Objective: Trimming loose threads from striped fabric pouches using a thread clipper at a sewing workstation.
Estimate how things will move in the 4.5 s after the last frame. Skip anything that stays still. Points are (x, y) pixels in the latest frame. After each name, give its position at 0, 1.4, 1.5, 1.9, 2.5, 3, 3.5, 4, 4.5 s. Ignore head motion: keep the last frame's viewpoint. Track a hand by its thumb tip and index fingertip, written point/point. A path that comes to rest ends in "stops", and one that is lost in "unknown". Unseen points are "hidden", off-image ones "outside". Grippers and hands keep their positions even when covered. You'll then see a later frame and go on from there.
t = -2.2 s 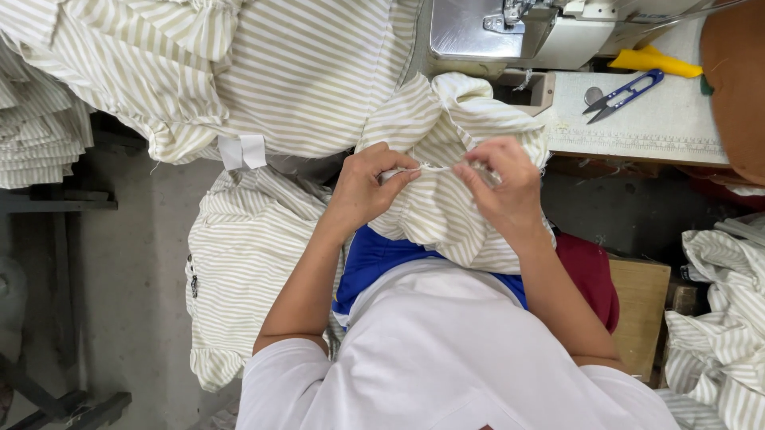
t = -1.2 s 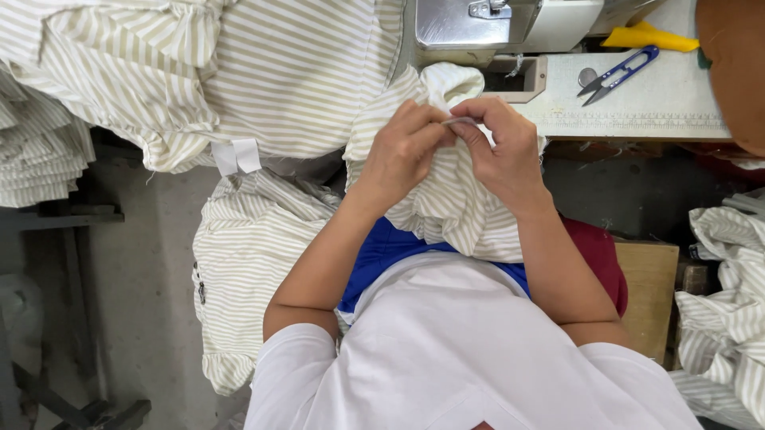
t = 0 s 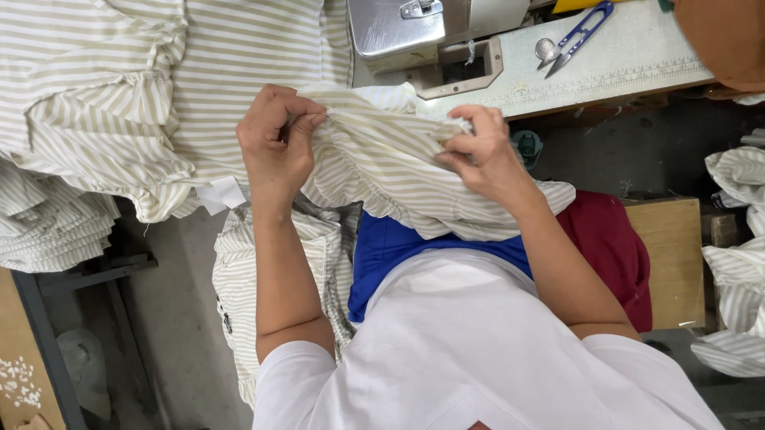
beige and white striped fabric piece: (400, 161) (410, 156) (412, 153) (421, 151) (422, 152) (411, 152) (414, 153) (420, 158) (422, 160)
left hand: (320, 102)/(324, 111) (346, 135)/(347, 137) (348, 131)/(348, 132) (359, 139)/(350, 136) (337, 135)/(340, 138) (328, 132)/(329, 147) (348, 136)/(342, 150) (356, 147)/(360, 146) (372, 163)/(381, 170)
right hand: (441, 154)/(450, 150) (446, 139)/(454, 131) (449, 128)/(461, 124) (452, 110)/(464, 115) (471, 113)/(480, 134) (469, 123)/(474, 142) (485, 112)/(495, 128) (496, 112)/(505, 107) (498, 112)/(506, 111)

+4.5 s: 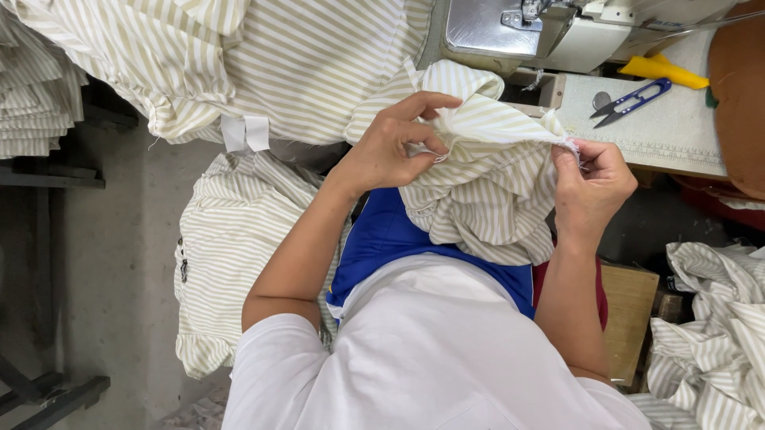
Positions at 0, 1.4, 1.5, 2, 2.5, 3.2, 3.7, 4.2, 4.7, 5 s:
beige and white striped fabric piece: (478, 165) (461, 171) (462, 171) (464, 166) (455, 163) (445, 160) stops
left hand: (433, 152)/(443, 161) (436, 130)/(431, 123) (434, 128)/(431, 122) (428, 129)/(421, 122) (438, 140)/(423, 129) (426, 166)/(424, 158) (369, 131)/(360, 114) (409, 84)/(421, 71) (419, 118)/(406, 121) (412, 142)/(413, 147)
right hand: (561, 143)/(569, 145) (509, 201)/(512, 189) (508, 201)/(511, 190) (514, 195)/(519, 184) (456, 172)/(474, 126) (458, 139)/(464, 149) (467, 152)/(469, 160) (468, 155)/(471, 157) (468, 152)/(473, 158) (467, 154)/(474, 163)

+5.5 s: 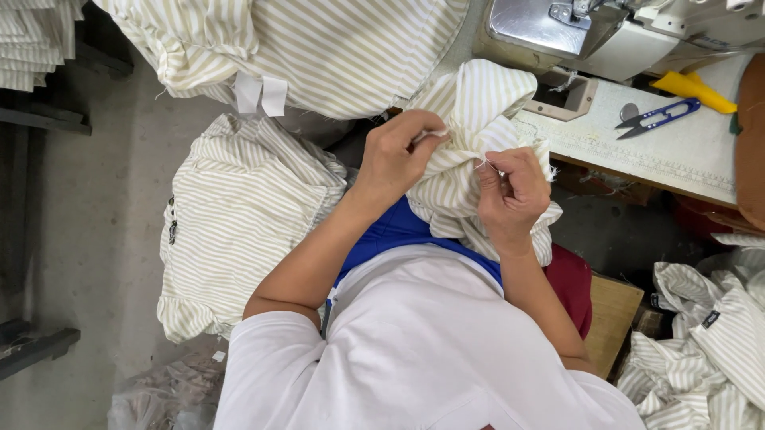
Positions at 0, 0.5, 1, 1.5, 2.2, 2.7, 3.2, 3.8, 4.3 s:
beige and white striped fabric piece: (466, 153) (472, 152) (477, 148) (473, 144) (475, 146) (468, 140) (468, 132) (470, 135) (458, 130)
left hand: (440, 130)/(443, 129) (447, 139)/(445, 138) (448, 148)/(438, 150) (449, 156)/(442, 148) (449, 165)/(460, 155) (447, 160)/(451, 145) (438, 147)/(444, 139) (431, 150)/(422, 140) (436, 144)/(417, 134)
right hand: (479, 155)/(485, 161) (477, 153)/(482, 157) (458, 160)/(462, 165) (465, 156)/(468, 161) (466, 156)/(470, 164) (457, 146)/(458, 149) (452, 141)/(450, 140) (431, 143)/(427, 141) (439, 153)/(424, 135)

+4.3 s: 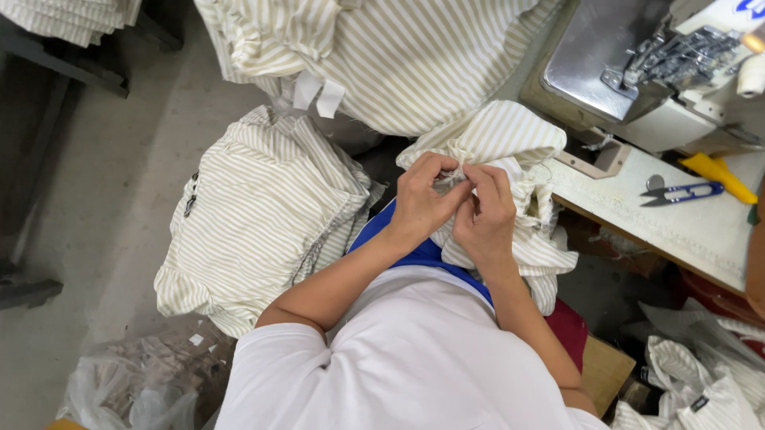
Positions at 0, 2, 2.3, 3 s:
beige and white striped fabric piece: (496, 170) (448, 362) (551, 239) (517, 206)
left hand: (472, 178)/(457, 165) (375, 118)/(358, 190) (736, 122)/(693, 79) (593, 72)/(587, 78)

